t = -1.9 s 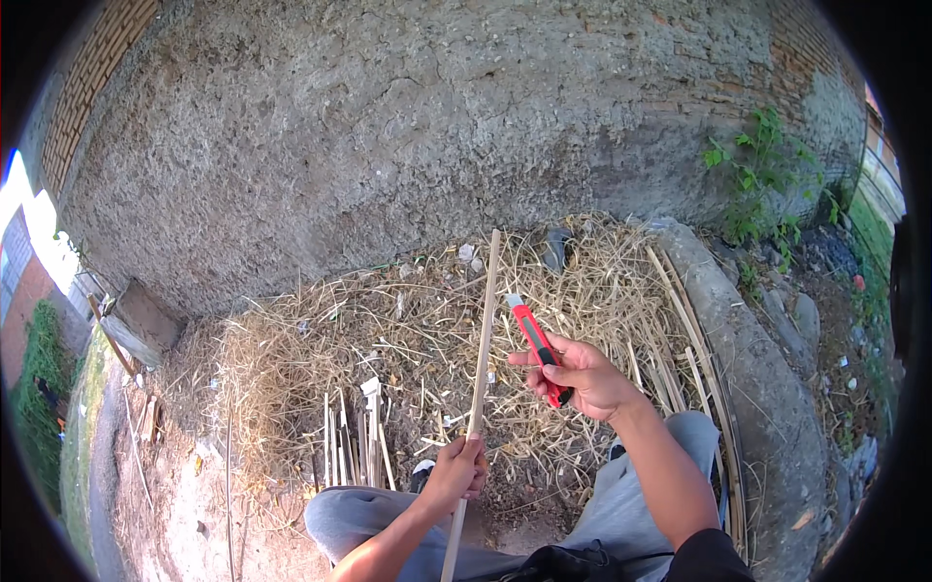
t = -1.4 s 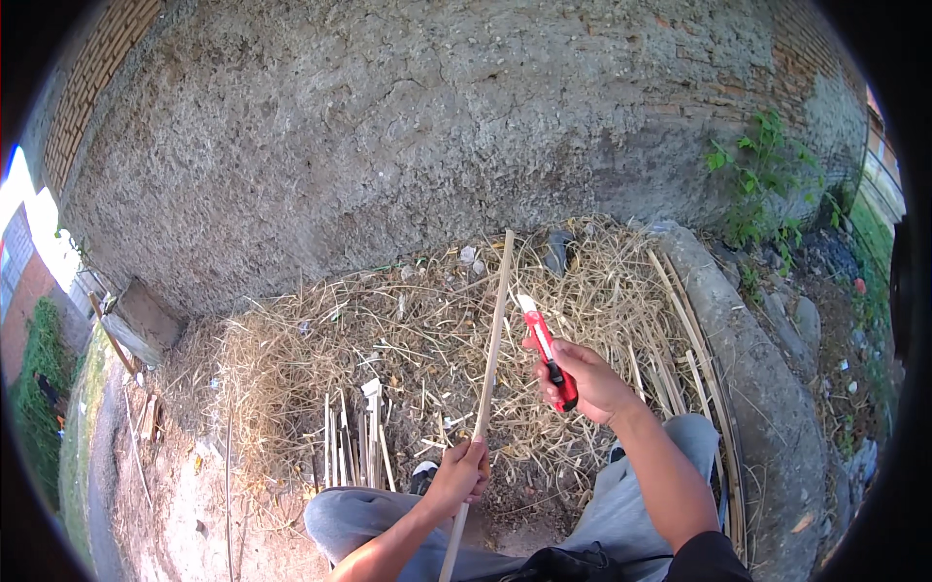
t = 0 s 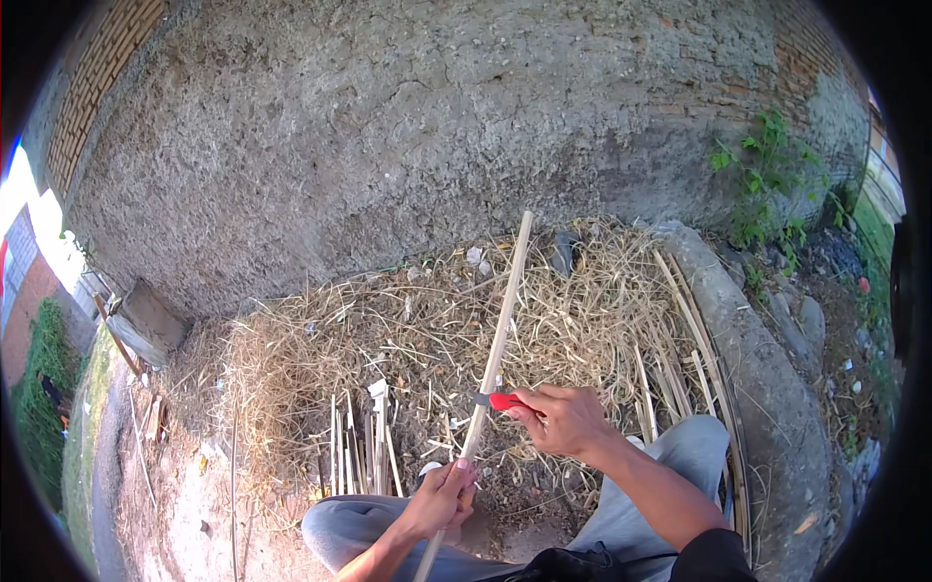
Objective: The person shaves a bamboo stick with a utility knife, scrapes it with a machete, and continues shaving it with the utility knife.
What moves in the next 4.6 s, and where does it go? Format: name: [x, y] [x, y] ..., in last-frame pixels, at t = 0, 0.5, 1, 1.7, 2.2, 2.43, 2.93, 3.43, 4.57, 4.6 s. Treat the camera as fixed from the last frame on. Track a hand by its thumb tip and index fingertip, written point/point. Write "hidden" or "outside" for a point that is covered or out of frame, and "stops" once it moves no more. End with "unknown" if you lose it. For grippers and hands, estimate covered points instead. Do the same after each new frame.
long flat bamboo stick: [481, 409] [509, 445] [484, 438] [484, 450] [453, 425] [457, 380] [488, 350] [479, 359] [435, 379] [434, 375]
red utility knife: [511, 403] [599, 314] [525, 403] [581, 344] [582, 349] [626, 323] [657, 314] [663, 321] [581, 339] [575, 342]
left hand: [466, 459]/[467, 488] [459, 528]/[452, 548] [437, 509]/[446, 533] [414, 549]/[412, 575] [415, 533]/[408, 544] [414, 446]/[401, 456] [481, 366]/[462, 350] [491, 368]/[470, 359] [429, 390]/[425, 379] [424, 386]/[420, 372]
right hand: [517, 410]/[519, 392] [598, 319]/[601, 321] [531, 408]/[531, 398] [584, 349]/[588, 348] [574, 352]/[572, 358] [601, 309]/[590, 324] [658, 283]/[642, 287] [673, 291]/[659, 293] [563, 359]/[575, 341] [560, 368]/[572, 354]

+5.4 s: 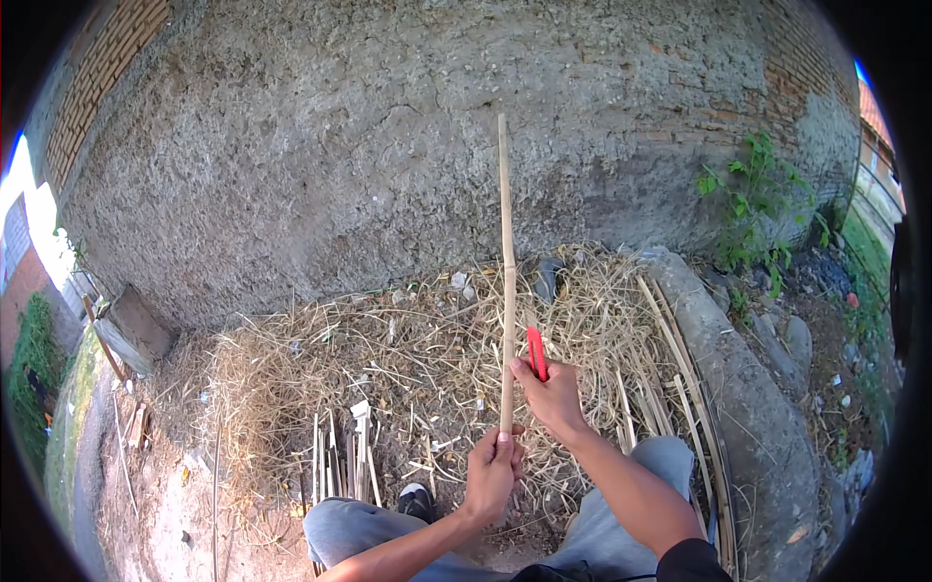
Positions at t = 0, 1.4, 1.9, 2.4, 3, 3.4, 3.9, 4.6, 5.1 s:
long flat bamboo stick: [510, 313] [476, 409] [480, 419] [475, 422] [469, 420] [474, 424] [476, 445] [406, 523] [352, 513]
red utility knife: [537, 356] [497, 426] [515, 394] [513, 391] [501, 395] [508, 395] [690, 381] hidden hidden
left hand: [504, 431]/[523, 435] [449, 508]/[455, 536] [455, 516]/[458, 543] [450, 516]/[454, 542] [444, 516]/[445, 541] [439, 515]/[443, 540] [434, 561]/[436, 567] outside/[362, 581] [250, 478]/[347, 532]
right hand: [518, 364]/[513, 369] [497, 433]/[503, 424] [513, 400]/[520, 389] [508, 395]/[514, 386] [498, 404]/[504, 388] [506, 399]/[508, 395] [681, 390]/[677, 377] [650, 531]/[657, 529] [651, 524]/[660, 520]

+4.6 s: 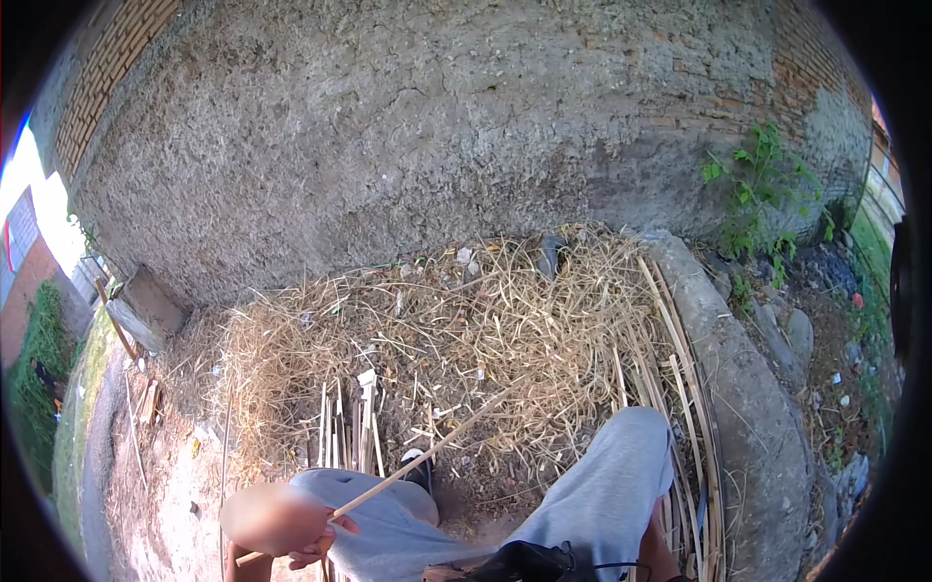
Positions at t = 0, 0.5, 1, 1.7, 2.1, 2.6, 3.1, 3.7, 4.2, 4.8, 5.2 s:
long flat bamboo stick: [400, 473] [350, 451] [371, 392] [371, 393] [372, 394] [371, 396] [385, 389] [373, 387] [364, 384] [378, 371] [384, 361]
machete with wooden handle: hidden hidden hidden hidden hidden [698, 514] hidden hidden hidden [741, 507] [702, 523]
left hand: [327, 531]/[357, 529] [261, 418]/[344, 469] [312, 376]/[364, 385] [317, 377]/[360, 393] [314, 378]/[359, 395] [313, 381]/[350, 401] [313, 373]/[351, 394] [322, 372]/[355, 393] [326, 360]/[360, 384] [360, 347]/[387, 366] [365, 337]/[389, 356]
right hand: [641, 508]/[647, 507] [642, 502]/[651, 498] [646, 511]/[659, 500] [649, 510]/[665, 498] [649, 515]/[665, 501] [678, 540]/[698, 533] [682, 520]/[693, 513] [694, 528]/[707, 519] [710, 513]/[722, 511] [748, 499]/[759, 499] [689, 510]/[699, 508]

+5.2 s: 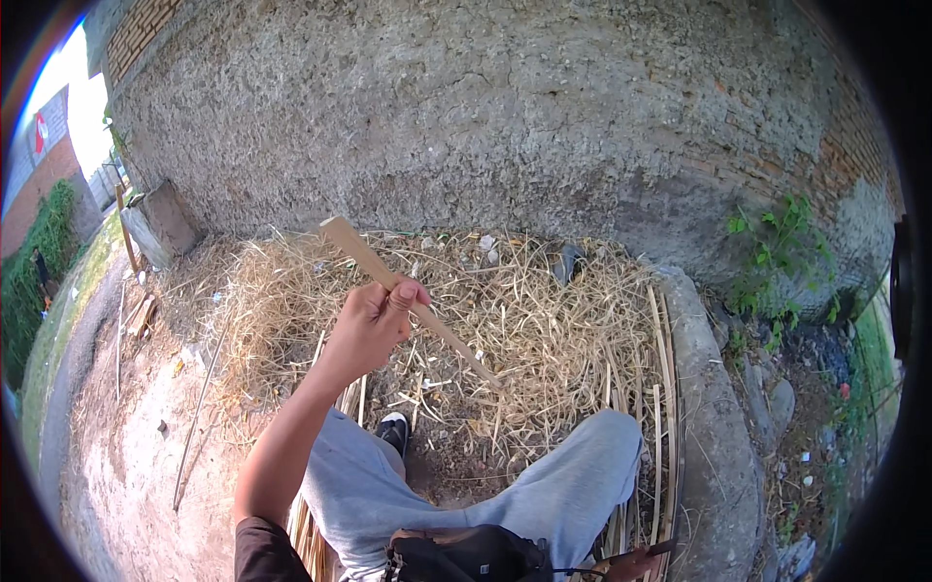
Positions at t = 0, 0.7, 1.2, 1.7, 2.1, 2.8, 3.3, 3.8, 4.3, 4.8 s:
long flat bamboo stick: [418, 307] [390, 267] [422, 284] [432, 295] [418, 295] [435, 290] [436, 287] [436, 293] [431, 296] [441, 294]
machete with wooden handle: [651, 551] [631, 549] [633, 547] [642, 547] [621, 517] [520, 374] [490, 372] [483, 366] [468, 362] [469, 347]
left hand: [409, 280]/[422, 305] [393, 204]/[405, 224] [434, 232]/[434, 247] [450, 242]/[455, 256] [410, 199]/[424, 237] [435, 189]/[419, 242] [444, 184]/[432, 237] [447, 187]/[440, 242] [430, 196]/[431, 249] [442, 203]/[443, 258]
right hand: [641, 535]/[651, 536] [639, 525]/[648, 525] [638, 517]/[647, 517] [641, 518]/[649, 518] [692, 531]/[698, 535] [525, 392]/[497, 377] [493, 393]/[484, 397] [483, 389]/[475, 386] [471, 377]/[470, 381] [471, 364]/[467, 373]

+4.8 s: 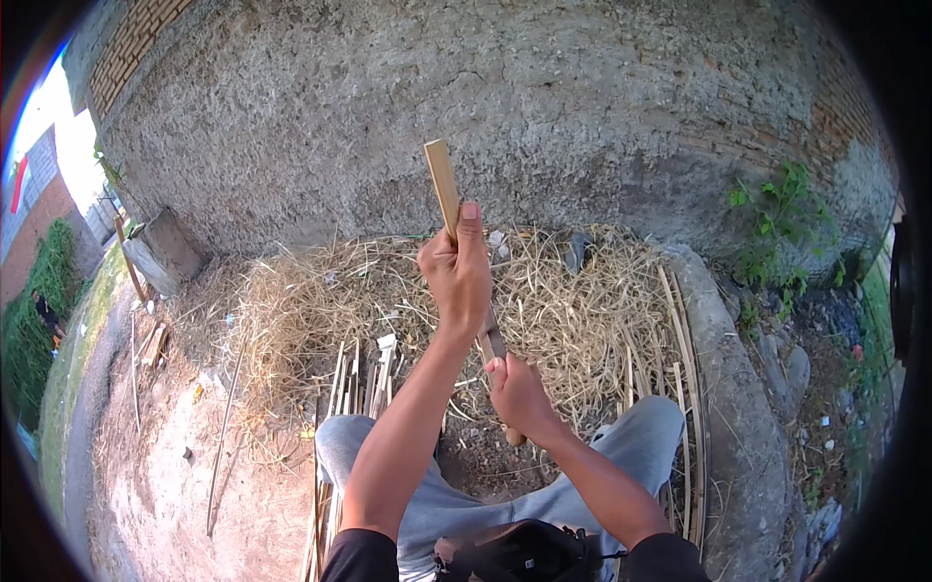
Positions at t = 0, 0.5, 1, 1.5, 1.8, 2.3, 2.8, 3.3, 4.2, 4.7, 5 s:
machete with wooden handle: [497, 346] [504, 357] [501, 359] [499, 349] [499, 357] [499, 351] [505, 375] [497, 367] [499, 394] [519, 428] [508, 424]
left hand: [466, 210]/[471, 263] [482, 217]/[485, 263] [477, 215]/[486, 265] [474, 221]/[481, 271] [471, 224]/[481, 274] [467, 220]/[480, 260] [486, 221]/[493, 263] [462, 224]/[477, 260] [441, 210]/[461, 253] [453, 211]/[475, 254] [436, 219]/[454, 259]
right hand: [501, 362]/[497, 372] [508, 365]/[504, 375] [499, 375]/[495, 381] [493, 371]/[491, 378] [494, 380]/[497, 391] [498, 370]/[498, 379] [505, 389]/[505, 398] [497, 392]/[499, 401] [498, 415]/[503, 418] [519, 447]/[526, 447] [510, 444]/[517, 447]

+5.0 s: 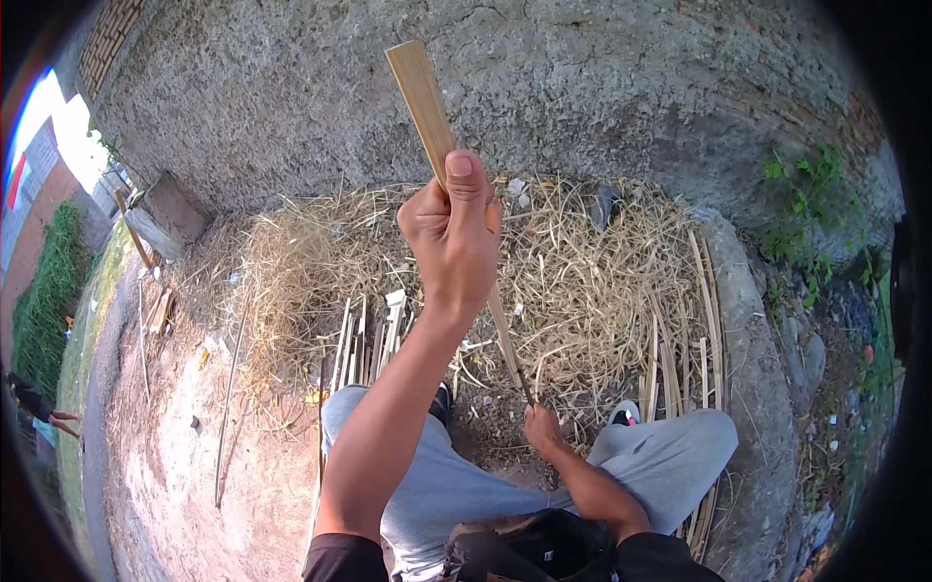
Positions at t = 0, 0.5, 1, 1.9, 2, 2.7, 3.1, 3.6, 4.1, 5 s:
long flat bamboo stick: [488, 276] [499, 280] [510, 285] [345, 222] [317, 233] [376, 370] [410, 382] [433, 367] [398, 381] [376, 315]
machete with wooden handle: [527, 393] [529, 392] [533, 405] [543, 407] [538, 405] [576, 340] [611, 322] [646, 290] [772, 399] hidden
left hand: [449, 155]/[476, 213] [486, 160]/[504, 229] [507, 177]/[516, 242] [94, 103]/[161, 154] [64, 136]/[121, 177] [136, 426]/[157, 436] [195, 427]/[213, 426] [356, 433]/[317, 401] [311, 437]/[298, 428] [330, 375]/[319, 371]
right hand: [528, 415]/[534, 418] [528, 411]/[533, 415] [531, 425]/[536, 433] [541, 433]/[545, 437] [537, 426]/[540, 433] [568, 328]/[556, 328] [618, 298]/[607, 299] [660, 261]/[647, 264] [765, 403]/[767, 403] [675, 443]/[682, 446]

